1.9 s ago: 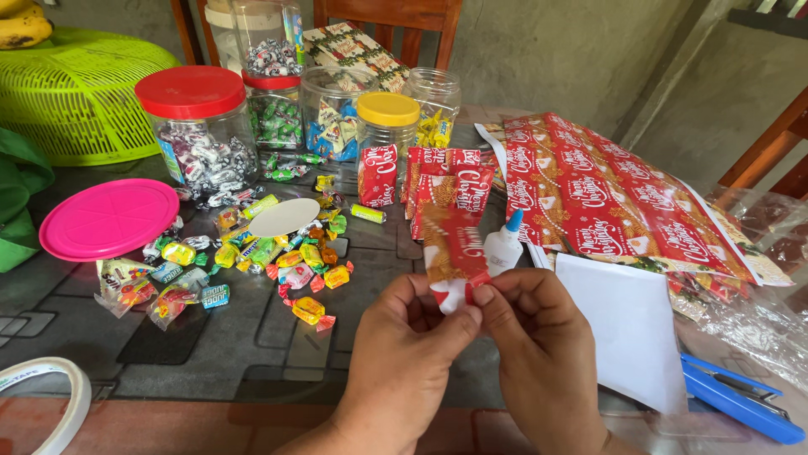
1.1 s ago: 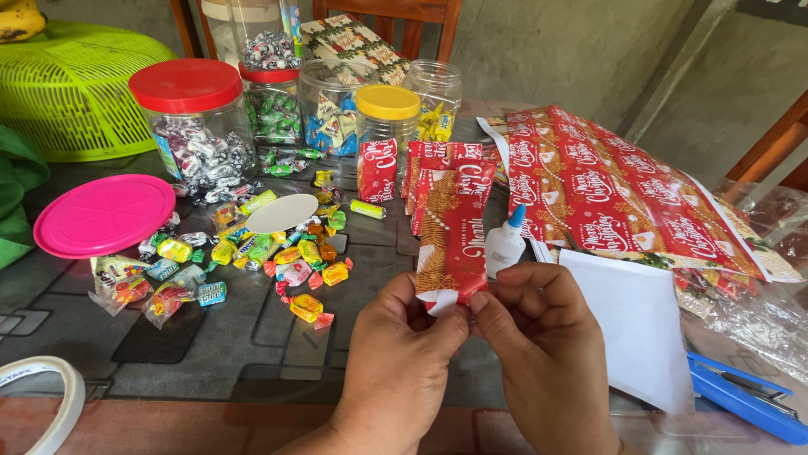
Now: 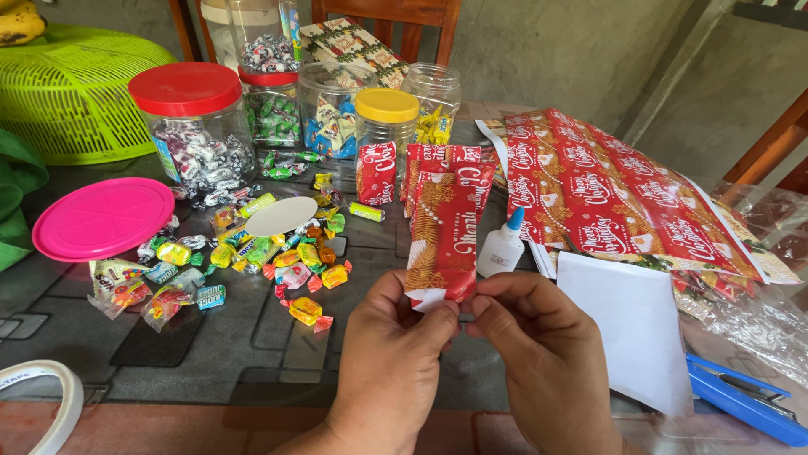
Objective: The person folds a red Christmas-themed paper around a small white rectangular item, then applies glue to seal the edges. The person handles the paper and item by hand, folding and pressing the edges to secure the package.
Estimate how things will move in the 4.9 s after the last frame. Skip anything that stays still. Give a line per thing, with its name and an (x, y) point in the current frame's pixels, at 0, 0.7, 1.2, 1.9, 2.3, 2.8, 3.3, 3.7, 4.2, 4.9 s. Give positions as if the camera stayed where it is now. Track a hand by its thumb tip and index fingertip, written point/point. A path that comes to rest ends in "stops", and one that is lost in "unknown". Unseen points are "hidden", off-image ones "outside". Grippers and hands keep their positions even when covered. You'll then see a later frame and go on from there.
small red Christmas paper pouch: (442, 255) (449, 261) (446, 267) (423, 255) (420, 268) (423, 265) (461, 282) (484, 266) (485, 256) (474, 257)
left hand: (452, 303)/(446, 282) (464, 313)/(447, 296) (419, 261)/(424, 260) (407, 251)/(420, 240) (434, 265)/(416, 261) (435, 261)/(413, 267) (445, 271)/(452, 268) (453, 314)/(439, 275) (453, 291)/(433, 289) (456, 292)/(438, 293)
right hand: (487, 305)/(480, 290) (476, 306)/(496, 279) (488, 300)/(497, 295) (473, 324)/(463, 304) (476, 314)/(465, 303) (459, 319)/(454, 311) (493, 315)/(493, 251) (504, 307)/(509, 252) (503, 311)/(525, 238) (503, 306)/(522, 241)

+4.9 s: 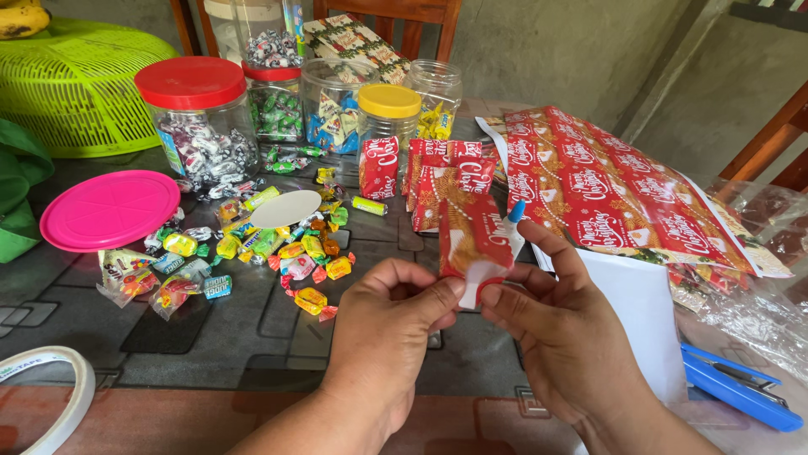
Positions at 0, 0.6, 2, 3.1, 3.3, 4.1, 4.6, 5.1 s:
small red Christmas paper pouch: (475, 246) (479, 241) (480, 234) (494, 233) (494, 231) (489, 232) (490, 229) (486, 238)
left hand: (458, 279)/(441, 281) (451, 277)/(435, 278) (448, 279)/(425, 285) (466, 286)/(463, 285) (463, 284)/(445, 281) (461, 282)/(435, 284) (457, 279)/(434, 282) (468, 283)/(443, 276)
right hand: (503, 293)/(521, 232) (502, 290)/(520, 226) (485, 300)/(506, 230) (491, 306)/(523, 214) (491, 308)/(523, 218) (488, 309)/(519, 215) (481, 308)/(522, 218) (490, 300)/(521, 225)

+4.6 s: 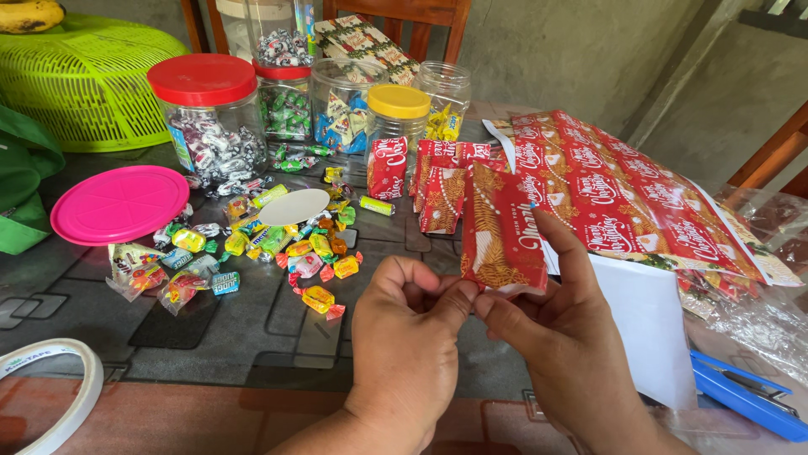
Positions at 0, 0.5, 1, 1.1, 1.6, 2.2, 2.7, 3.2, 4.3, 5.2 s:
small red Christmas paper pouch: (502, 233) (498, 241) (498, 240) (495, 235) (482, 232) (469, 261) (468, 305) (468, 253) (465, 245) (452, 254)
left hand: (468, 282)/(445, 284) (479, 286)/(454, 279) (475, 289)/(448, 281) (469, 286)/(439, 278) (450, 281)/(423, 280) (447, 279)/(448, 261) (478, 286)/(470, 231) (455, 266)/(419, 244) (460, 259)/(438, 247) (467, 300)/(415, 226)
right hand: (492, 311)/(534, 222) (501, 304)/(533, 228) (496, 306)/(529, 230) (491, 309)/(529, 227) (508, 332)/(516, 233) (506, 303)/(493, 275) (486, 319)/(480, 287) (525, 276)/(515, 262) (508, 282)/(500, 279) (491, 305)/(480, 290)

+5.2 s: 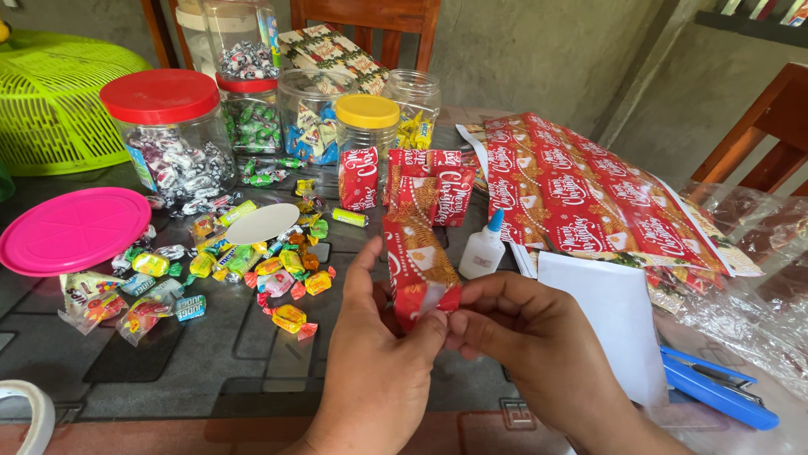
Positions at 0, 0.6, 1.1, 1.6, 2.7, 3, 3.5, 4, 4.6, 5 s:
small red Christmas paper pouch: (420, 269) (430, 269) (429, 267) (437, 262) (441, 259) (434, 260) (423, 260) (429, 260) (437, 264) (446, 253)
left hand: (436, 316)/(383, 241) (441, 324)/(394, 240) (456, 326)/(395, 236) (448, 333)/(397, 235) (452, 328)/(389, 248) (440, 320)/(380, 254) (438, 307)/(383, 254) (442, 315)/(381, 250) (427, 308)/(386, 267) (433, 300)/(414, 261)
right hand: (462, 320)/(451, 304) (465, 318)/(461, 310) (470, 313)/(474, 305) (467, 319)/(475, 287) (472, 315)/(490, 261) (473, 319)/(487, 260) (467, 320)/(466, 305) (468, 313)/(470, 295) (469, 309)/(487, 271) (469, 314)/(488, 251)

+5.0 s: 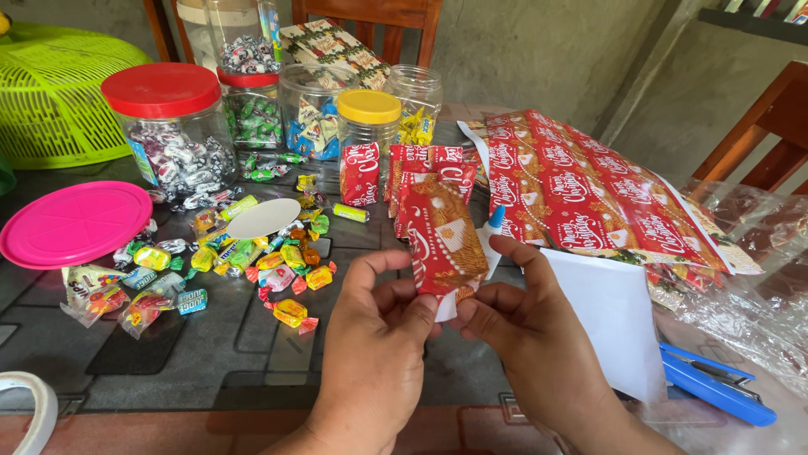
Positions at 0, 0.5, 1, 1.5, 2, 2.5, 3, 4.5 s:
small red Christmas paper pouch: (446, 246) (445, 249) (446, 251) (442, 253) (440, 249) (453, 237) (446, 235) (474, 247)
left hand: (433, 293)/(414, 255) (439, 294)/(424, 283) (441, 290)/(423, 297) (430, 296)/(424, 292) (445, 301)/(429, 290) (448, 300)/(434, 298) (436, 298)/(424, 295) (452, 319)/(454, 298)
right hand: (468, 307)/(487, 246) (472, 303)/(473, 278) (473, 298)/(474, 289) (455, 315)/(475, 263) (456, 310)/(475, 262) (457, 312)/(483, 250) (459, 316)/(489, 248) (468, 312)/(499, 227)

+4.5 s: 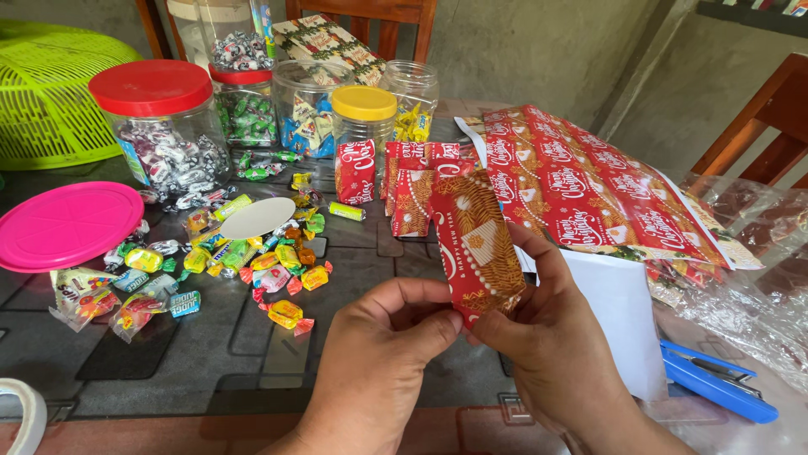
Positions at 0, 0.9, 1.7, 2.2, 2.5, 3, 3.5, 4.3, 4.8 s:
small red Christmas paper pouch: (476, 246) (451, 254) (446, 257) (448, 244) (438, 241) (424, 244) (429, 247) (431, 244) (442, 240)
left hand: (454, 320)/(455, 298) (439, 298)/(409, 270) (422, 280)/(419, 272) (435, 294)/(425, 275) (431, 288)/(421, 275) (414, 285)/(408, 272) (421, 289)/(415, 276) (425, 292)/(418, 276) (435, 298)/(419, 265)
right hand: (470, 312)/(502, 225) (467, 323)/(489, 233) (471, 318)/(487, 236) (471, 313)/(491, 238) (470, 309)/(491, 235) (460, 325)/(489, 238) (459, 314)/(494, 232) (469, 311)/(492, 241) (474, 303)/(490, 243)

